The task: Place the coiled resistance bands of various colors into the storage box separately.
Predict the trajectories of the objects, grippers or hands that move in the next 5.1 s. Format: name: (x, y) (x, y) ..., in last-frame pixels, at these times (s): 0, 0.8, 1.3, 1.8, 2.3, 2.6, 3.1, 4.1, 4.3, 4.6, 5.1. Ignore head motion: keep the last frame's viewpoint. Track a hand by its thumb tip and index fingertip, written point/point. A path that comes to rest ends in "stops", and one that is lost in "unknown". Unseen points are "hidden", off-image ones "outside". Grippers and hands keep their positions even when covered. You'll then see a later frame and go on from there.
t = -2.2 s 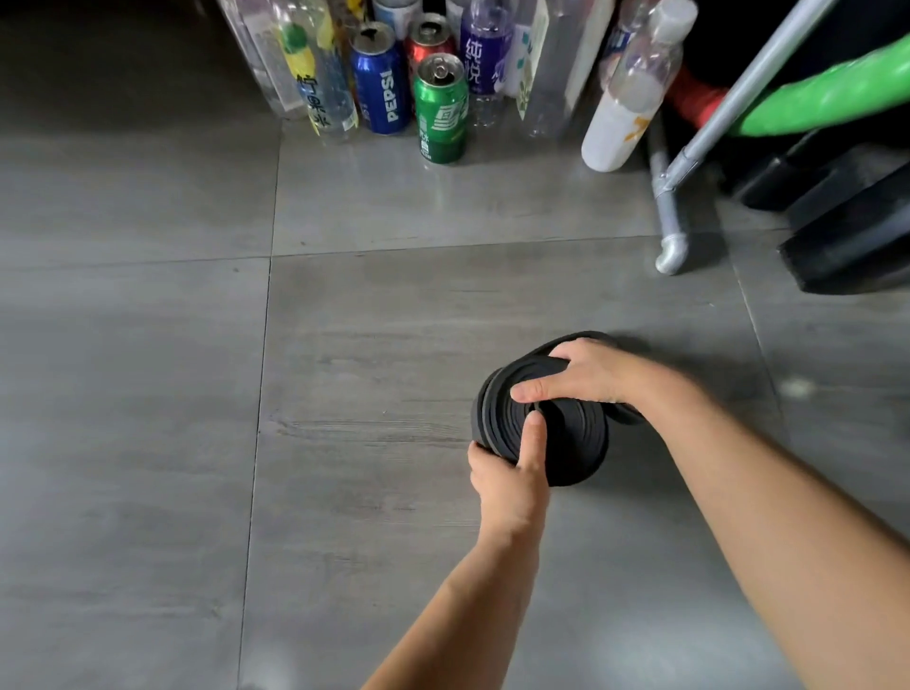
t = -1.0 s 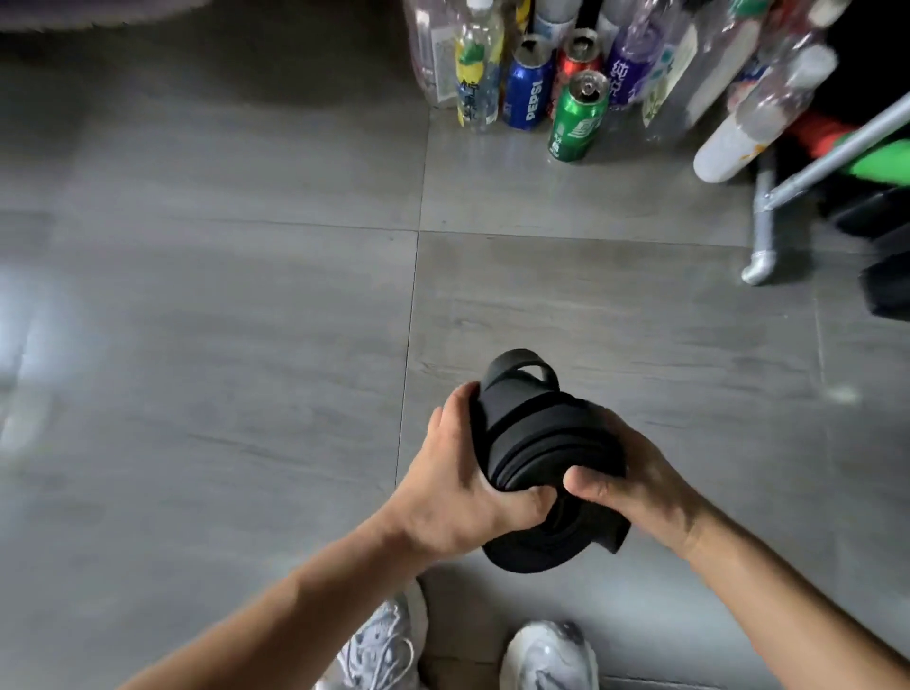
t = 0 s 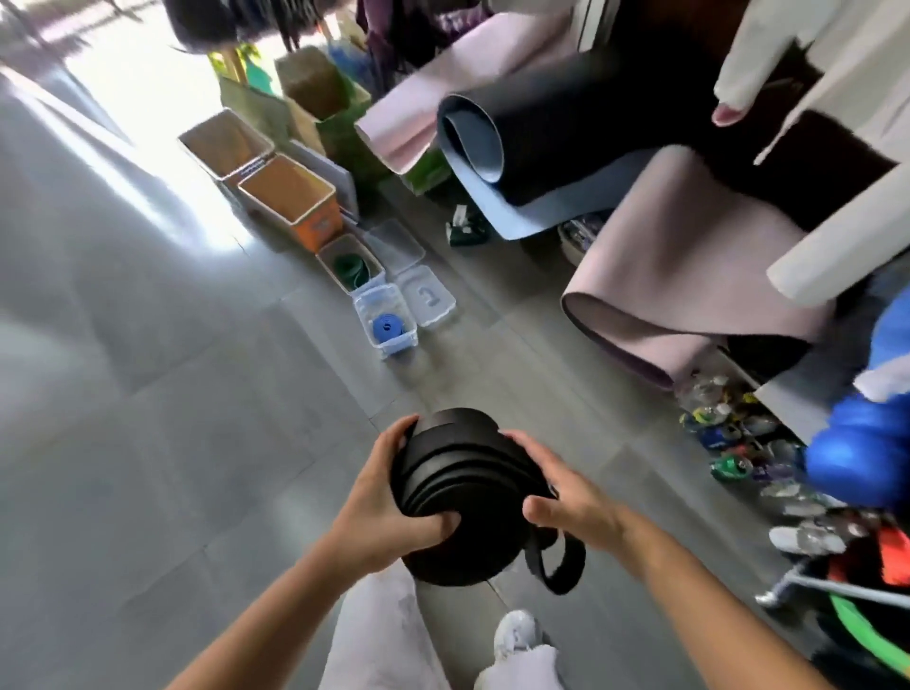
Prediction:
black coiled resistance band: (464, 501) (153, 168) (90, 44) (161, 66) (259, 152) (295, 197) (300, 211) stops
grey-green lid with white handle: (256, 108) (256, 108) (256, 108) (256, 108) (256, 108) (256, 108) (256, 108) (259, 112) (254, 109) (241, 106) (231, 146)
left hand: (455, 523)/(428, 417) (130, 147)/(166, 161) (71, 16)/(104, 40) (154, 42)/(177, 68) (254, 133)/(266, 150) (296, 188)/(300, 197) (301, 202)/(304, 200) (234, 92)/(230, 89) (227, 78)/(236, 91) (207, 83)/(215, 87) (194, 134)/(195, 129)
right hand: (521, 510)/(493, 435) (163, 155)/(199, 159) (100, 33)/(139, 62) (160, 54)/(185, 77) (269, 157)/(271, 158) (303, 192)/(311, 196) (304, 207)/(329, 216) (280, 104)/(300, 107) (278, 104)/(292, 112) (267, 114)/(272, 118) (238, 172)/(243, 166)

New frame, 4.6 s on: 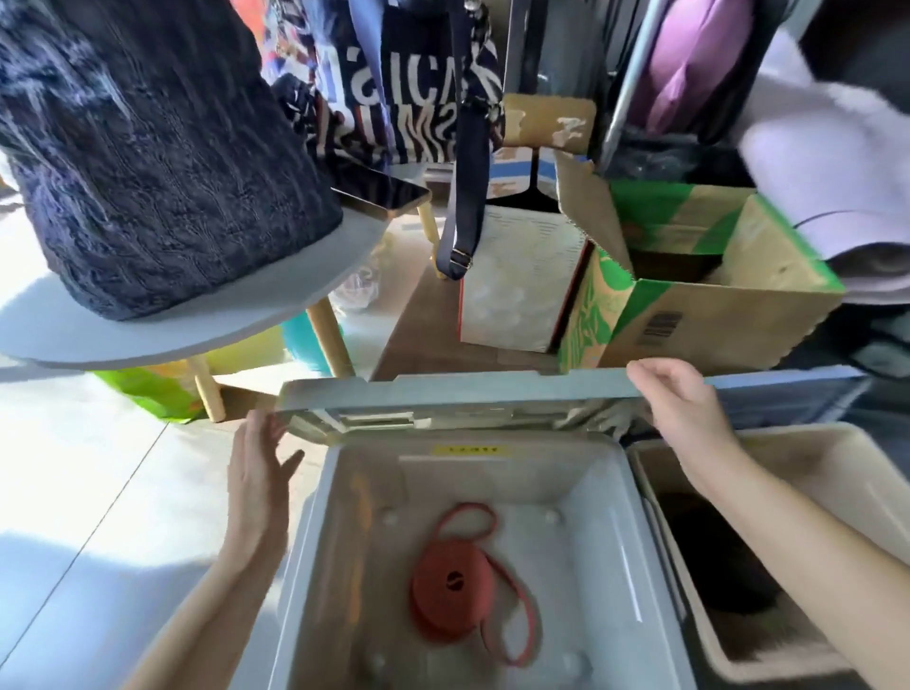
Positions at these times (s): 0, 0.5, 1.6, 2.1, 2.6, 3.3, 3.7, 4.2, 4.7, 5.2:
grey-green lid with white handle: (462, 401) (480, 552) (401, 527) (403, 529) (410, 522) (468, 500) stops
blue-grey lid with handle: (786, 398) (786, 398) (786, 398) (786, 398) (786, 398) (728, 401) (816, 383) (768, 389) (800, 430) (809, 534)
left hand: (256, 412)/(290, 408) (291, 640)/(279, 613) (261, 538)/(255, 555) (243, 542)/(216, 574) (259, 527)/(238, 545) (649, 381)/(595, 383) (733, 390)/(704, 384) (731, 400)/(715, 384) (752, 455)/(788, 422) (759, 601)/(720, 576)
right hand: (627, 364)/(625, 367) (648, 629)/(656, 588) (543, 528)/(574, 476) (545, 532)/(567, 517) (555, 518)/(577, 508) (835, 365)/(865, 342) (852, 353)/(860, 366) (832, 362)/(821, 331) outside outside

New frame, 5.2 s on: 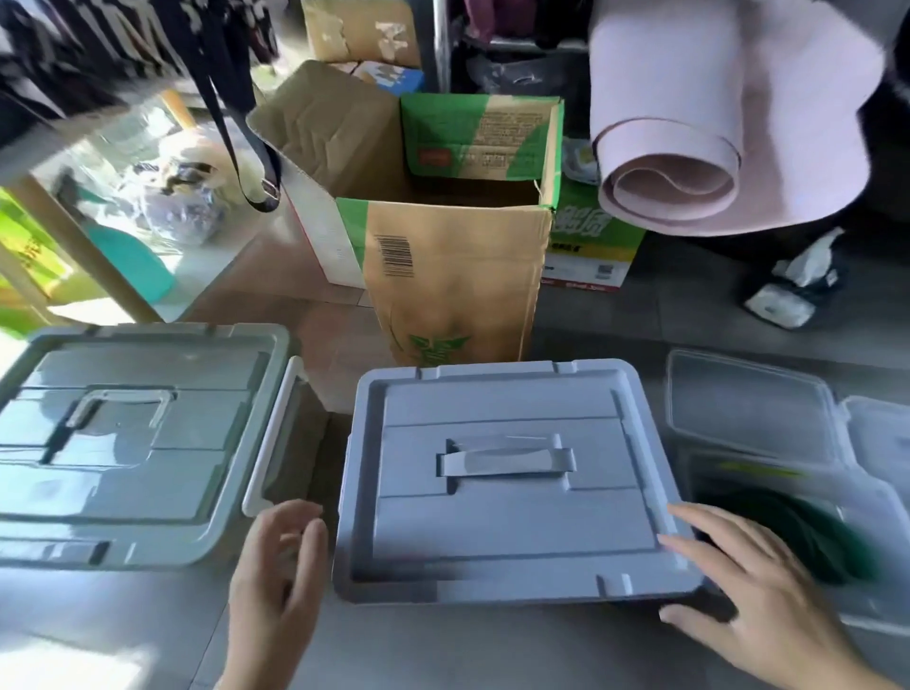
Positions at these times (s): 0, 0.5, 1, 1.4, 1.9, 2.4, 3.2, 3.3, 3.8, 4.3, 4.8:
blue-grey lid with handle: (508, 477) (504, 469) (483, 438) (451, 413) stops
clear flat printed lid: (751, 408) (751, 408) (751, 408) (751, 408) (751, 408) (866, 382) outside outside outside (909, 521) (858, 520)
left hand: (323, 528)/(323, 503) (362, 449)/(348, 480) (362, 408)/(355, 432) (494, 375)/(454, 339) (722, 407)/(709, 408) (679, 422)/(684, 418) (740, 413)/(746, 436) (715, 454)/(699, 447) (682, 486)/(669, 485) (713, 526)/(704, 475) (706, 521)/(673, 466)
right hand: (655, 595)/(655, 534) (621, 450)/(651, 460) (631, 423)/(649, 459) (683, 452)/(690, 428) (819, 454)/(821, 475) (792, 458)/(794, 464) outside outside/(908, 514) outside/(903, 492) outside (900, 508)/(888, 486)

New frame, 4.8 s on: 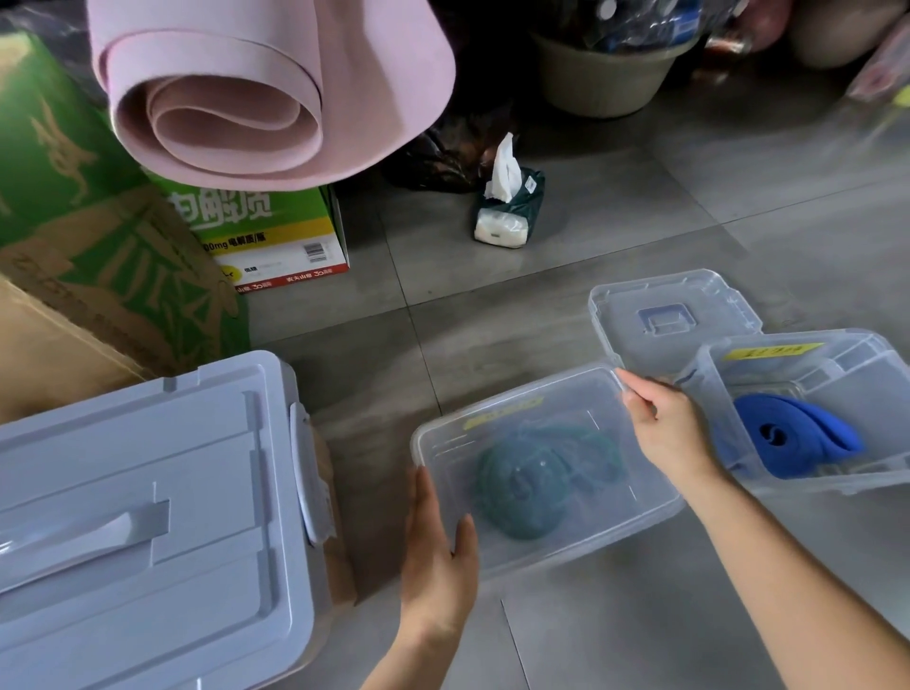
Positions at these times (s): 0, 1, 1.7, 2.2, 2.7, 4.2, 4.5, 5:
clear lid with blue handle: (671, 320) (671, 320) (671, 320) (671, 320) (671, 320) (731, 209) (809, 266) (802, 407)
left hand: (463, 508)/(418, 459) (422, 414)/(434, 455) (487, 566)/(433, 545) unknown
right hand: (629, 396)/(618, 376) (611, 367)/(610, 410) (575, 532)/(642, 497) unknown

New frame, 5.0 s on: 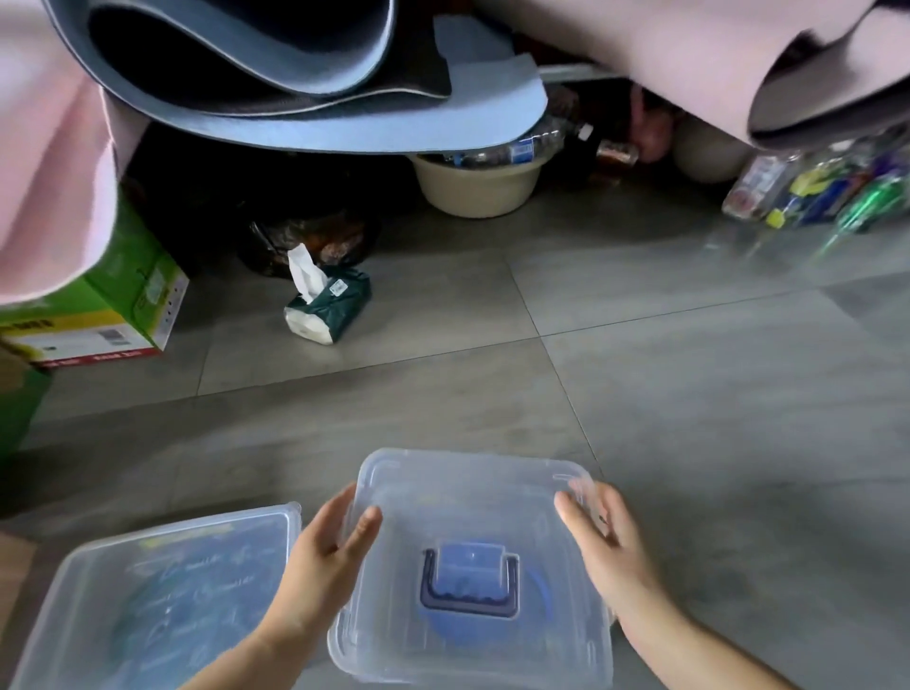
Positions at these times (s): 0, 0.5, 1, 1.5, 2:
clear lid with blue handle: (476, 566) (472, 574) (476, 565) (474, 532) (473, 516)
small clear box with side latches: (473, 605) (473, 605) (474, 583) (472, 548) (470, 532)
left hand: (378, 510)/(362, 480) (380, 529)/(379, 531) (395, 537)/(371, 576) (382, 509)/(363, 475) (382, 508)/(356, 472)
right hand: (555, 498)/(562, 488) (537, 501)/(544, 477) (554, 547)/(569, 542) (562, 509)/(576, 475) (549, 482)/(569, 451)

